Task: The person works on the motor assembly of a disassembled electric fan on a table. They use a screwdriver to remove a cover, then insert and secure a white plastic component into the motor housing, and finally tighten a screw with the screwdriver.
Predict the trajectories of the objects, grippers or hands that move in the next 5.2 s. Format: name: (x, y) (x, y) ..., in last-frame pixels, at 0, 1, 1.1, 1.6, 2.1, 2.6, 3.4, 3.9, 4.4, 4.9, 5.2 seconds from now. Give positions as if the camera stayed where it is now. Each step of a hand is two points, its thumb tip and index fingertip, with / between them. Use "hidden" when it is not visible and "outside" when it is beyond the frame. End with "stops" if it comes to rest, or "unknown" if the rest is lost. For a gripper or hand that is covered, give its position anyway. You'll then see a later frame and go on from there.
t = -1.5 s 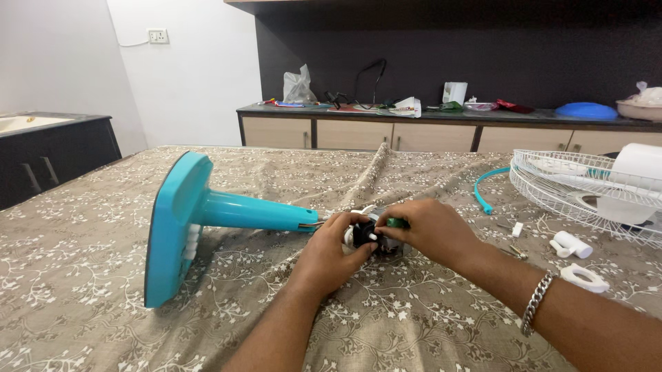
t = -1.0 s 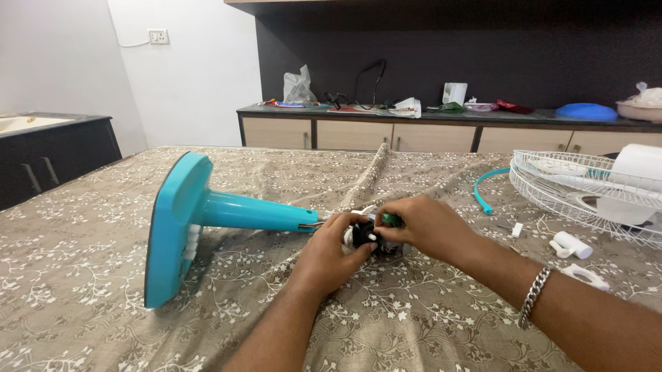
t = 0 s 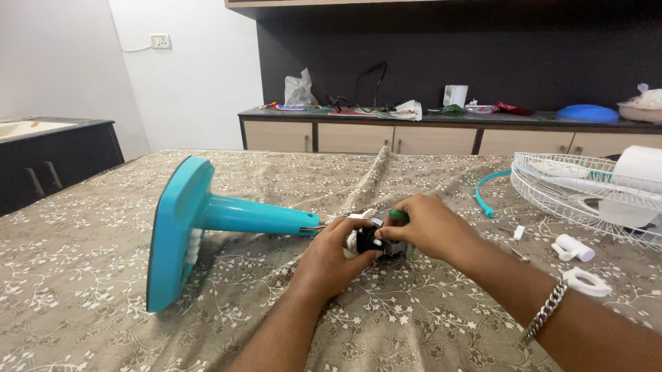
green-handled screwdriver: (395, 218) (388, 224) (387, 223) (413, 214) (488, 241) (541, 238) (538, 270) stops
small white plastic connector: (519, 232) (519, 232) (519, 232) (519, 232) hidden hidden hidden hidden hidden (518, 233) (492, 240)
right hand: (380, 235)/(391, 233) (384, 241)/(391, 232) (384, 241)/(392, 230) (399, 230)/(407, 228) (480, 258)/(489, 257) (522, 226)/(521, 214) (504, 254)/(511, 256) (506, 238)/(508, 238) (507, 247)/(511, 248) (532, 234)/(530, 222) (514, 232)/(504, 216)

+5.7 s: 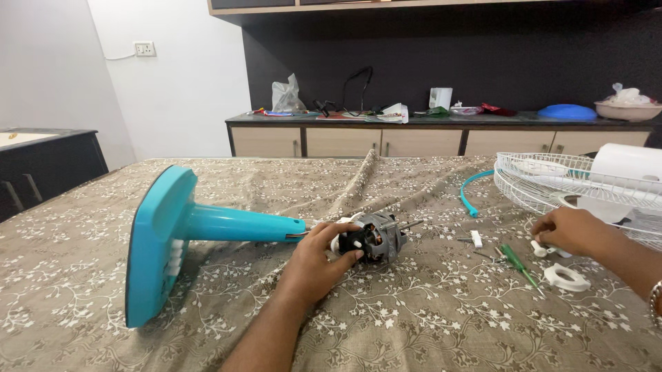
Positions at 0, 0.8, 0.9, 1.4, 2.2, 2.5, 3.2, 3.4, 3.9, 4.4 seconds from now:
white cylindrical capacitor: (556, 250) (556, 250) (556, 250) (556, 250) (556, 250) (521, 246) (512, 247) stops
right hand: (538, 238)/(532, 233) (488, 230)/(494, 234) (487, 230)/(490, 231) (490, 209)/(492, 222) (553, 229)/(575, 245) (522, 244)/(531, 243) (564, 246)/(572, 257) (531, 240)/(519, 235) (488, 223)/(482, 227) (476, 236)/(483, 237)

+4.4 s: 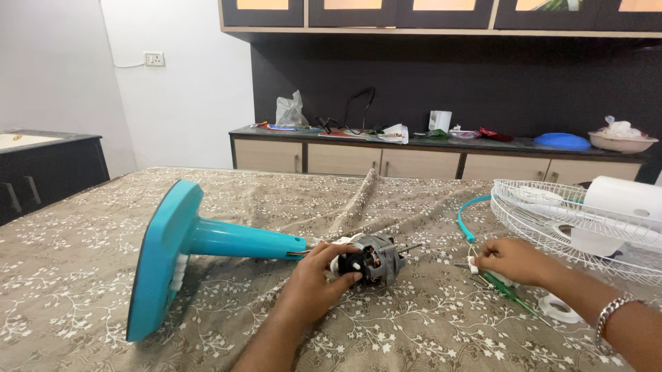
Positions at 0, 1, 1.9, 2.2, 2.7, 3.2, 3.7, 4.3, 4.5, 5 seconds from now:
small metal screw: hidden hidden hidden hidden hidden (391, 253) (382, 269) (376, 269) (373, 268) (386, 283)
left hand: (360, 280)/(355, 250) (360, 280)/(357, 252) (359, 281)/(356, 251) (361, 281)/(355, 250) (364, 281)/(348, 244) (371, 266)/(374, 245) (377, 279)/(378, 270) (373, 277)/(367, 270) (372, 277)/(367, 269) (378, 291)/(377, 278)
right hand: (475, 262)/(481, 264) (465, 281)/(467, 280) (455, 279)/(458, 275) (449, 272)/(451, 273) (445, 282)/(453, 284) (395, 255)/(390, 271) (390, 268)/(382, 285) (397, 272)/(377, 274) (409, 260)/(383, 271) (413, 249)/(369, 273)

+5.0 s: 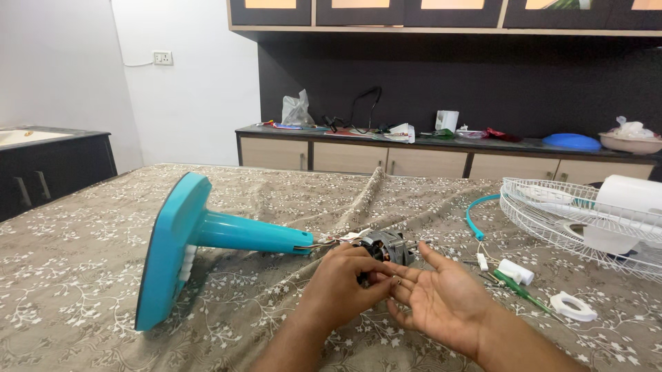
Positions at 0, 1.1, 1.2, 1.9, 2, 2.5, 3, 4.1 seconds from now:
small metal screw: (394, 277) (395, 277) (396, 277) (398, 267) (398, 267) (395, 263) (393, 265) (393, 268)
right hand: (421, 243)/(377, 267) (412, 247)/(377, 266) (408, 250)/(378, 262) (403, 265)/(392, 259) (405, 265)/(391, 258) (403, 263)/(393, 274) (399, 267)/(388, 276) (398, 271)/(387, 278)

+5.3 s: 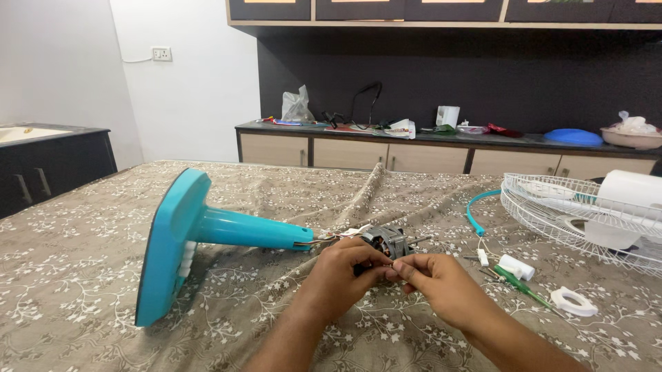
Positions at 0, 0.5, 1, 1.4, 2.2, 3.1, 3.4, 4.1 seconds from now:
grey and black fan motor: (385, 245) (385, 247) (377, 251) stops
small metal screw: (392, 263) (390, 263) (378, 249) (369, 248) (365, 243) hidden hidden hidden
left hand: (386, 273)/(385, 262) (384, 268)/(380, 260) (361, 248)/(356, 240) (362, 253)/(359, 243) (364, 252)/(359, 243) (365, 240)/(345, 246) (367, 245)/(340, 237) (365, 241)/(348, 245)
right hand: (395, 266)/(388, 276) (397, 265)/(391, 273) (386, 250)/(386, 245) (379, 251)/(382, 245) (382, 253)/(375, 241) (376, 252)/(377, 248) (375, 252)/(378, 249) (374, 252)/(379, 233)

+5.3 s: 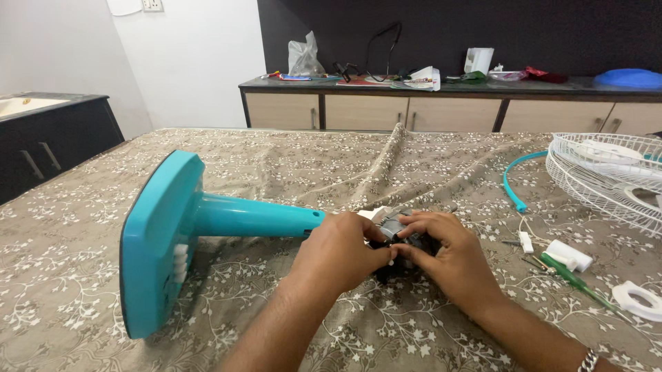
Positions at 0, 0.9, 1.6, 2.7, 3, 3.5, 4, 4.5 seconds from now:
left hand: (390, 258)/(378, 245) (395, 240)/(385, 240) (387, 240)/(379, 242) (382, 232)/(371, 241) (383, 229)/(373, 235) (367, 214)/(358, 225) (360, 256)/(362, 267) (382, 288)/(379, 275)
right hand: (399, 250)/(403, 233) (412, 257)/(411, 229) (408, 257)/(408, 230) (405, 256)/(405, 231) (406, 254)/(406, 229) (404, 246)/(406, 225) (417, 241)/(423, 231) (409, 253)/(413, 242)

